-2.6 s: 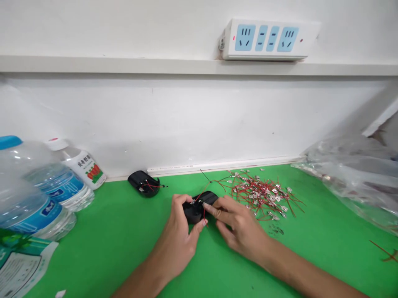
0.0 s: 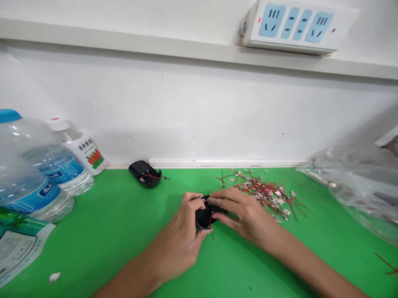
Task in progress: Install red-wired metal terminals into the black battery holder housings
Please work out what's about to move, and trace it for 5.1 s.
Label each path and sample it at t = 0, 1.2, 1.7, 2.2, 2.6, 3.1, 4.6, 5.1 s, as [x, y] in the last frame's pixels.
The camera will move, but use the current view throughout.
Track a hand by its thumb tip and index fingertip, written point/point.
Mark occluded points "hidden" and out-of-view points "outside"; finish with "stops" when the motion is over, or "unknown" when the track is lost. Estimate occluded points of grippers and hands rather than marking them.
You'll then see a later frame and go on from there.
black battery holder housing: [209, 213] [217, 224] [215, 219] [213, 217] [214, 219] [218, 226] [211, 218] [209, 212]
left hand: [201, 225]/[207, 210] [208, 241]/[217, 224] [208, 234]/[211, 216] [207, 231]/[210, 215] [208, 233]/[212, 216] [211, 241]/[217, 227] [207, 230]/[207, 214] [206, 223]/[200, 206]
right hand: [214, 215]/[205, 204] [219, 221]/[205, 207] [217, 220]/[206, 204] [220, 214]/[204, 205] [220, 215]/[207, 211] [225, 222]/[219, 227] [220, 216]/[202, 207] [219, 213]/[204, 203]

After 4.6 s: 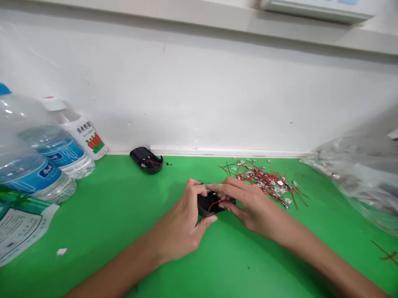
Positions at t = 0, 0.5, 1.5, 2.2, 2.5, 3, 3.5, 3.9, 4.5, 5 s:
black battery holder housing: [213, 203] [210, 198] [208, 196] [205, 194] [205, 195] [204, 196] [205, 192] stops
left hand: [209, 214]/[209, 199] [208, 208]/[202, 191] [207, 206]/[199, 188] [206, 201]/[197, 186] [207, 203]/[198, 187] [206, 204]/[198, 187] [204, 199]/[196, 185] [204, 196]/[194, 184] [203, 198]/[195, 185] [203, 200]/[198, 186]
right hand: [222, 201]/[204, 192] [221, 199]/[207, 189] [221, 197]/[208, 193] [217, 206]/[210, 188] [213, 204]/[208, 186] [215, 205]/[206, 189] [215, 200]/[209, 187] stops

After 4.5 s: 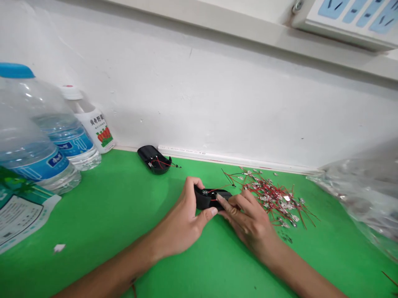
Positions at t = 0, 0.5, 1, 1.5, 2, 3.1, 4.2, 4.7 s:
black battery holder housing: [211, 199] [214, 200] [220, 206] [219, 206] [212, 199] [211, 198] [211, 201] [220, 213]
left hand: [212, 206]/[204, 191] [211, 208]/[207, 192] [212, 222]/[219, 206] [213, 221]/[217, 205] [211, 207]/[204, 191] [210, 207]/[203, 191] [214, 207]/[204, 194] [222, 224]/[215, 204]
right hand: [224, 210]/[215, 193] [225, 209]/[215, 195] [228, 211]/[221, 209] [229, 212]/[219, 209] [230, 210]/[219, 192] [222, 208]/[219, 189] [225, 205]/[226, 208] [225, 222]/[234, 221]

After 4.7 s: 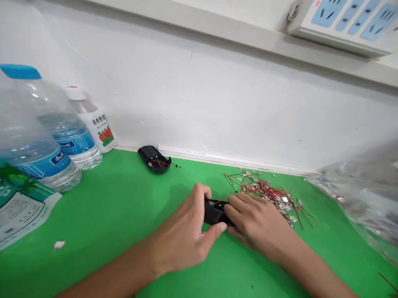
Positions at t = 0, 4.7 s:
black battery holder housing: [218, 213] [162, 168]
left hand: [220, 223]/[213, 203] [188, 202]/[197, 199]
right hand: [224, 222]/[232, 221] [315, 239]/[320, 242]

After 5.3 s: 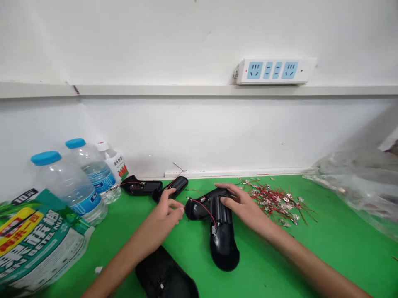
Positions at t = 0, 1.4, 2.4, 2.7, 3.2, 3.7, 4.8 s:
black battery holder housing: [223, 234] [228, 245] [215, 255] [215, 255] [215, 255] [215, 255] [221, 249]
black battery holder housing: [202, 205] [212, 203] stops
red-wired metal terminal: hidden [222, 235] [213, 229] [214, 230] [234, 232] [236, 236] [236, 249]
left hand: [183, 205]/[179, 192] [217, 261]/[218, 262] [214, 229]/[216, 240] [216, 227]/[217, 238] [219, 241]/[220, 245] [212, 240]/[225, 249] [207, 269]/[216, 227]
right hand: [222, 199]/[214, 187] [255, 209]/[258, 215] [237, 258]/[236, 258] [228, 249]/[229, 260] [227, 237]/[226, 258] [225, 241]/[230, 267] [235, 247]/[233, 262]

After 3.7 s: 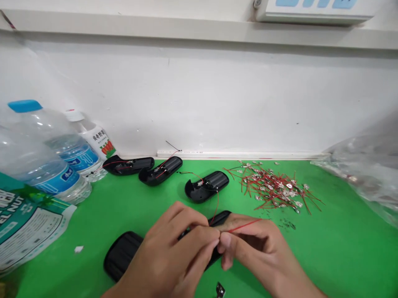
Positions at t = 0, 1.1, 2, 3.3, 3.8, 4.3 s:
black battery holder housing: [208, 236] [211, 238] [212, 239] [211, 238] [208, 228] [208, 228]
red-wired metal terminal: [231, 229] [230, 239] [228, 235] hidden [224, 225] [233, 223]
left hand: [201, 232]/[216, 245] [195, 256]/[208, 214] [204, 259]/[211, 220] [200, 251]/[211, 224] [198, 244]/[205, 218] [197, 249]/[204, 222]
right hand: [217, 236]/[220, 264] [228, 238]/[224, 251] [228, 233]/[228, 257] [222, 234]/[223, 252] [225, 228]/[227, 245] [218, 219]/[231, 238]

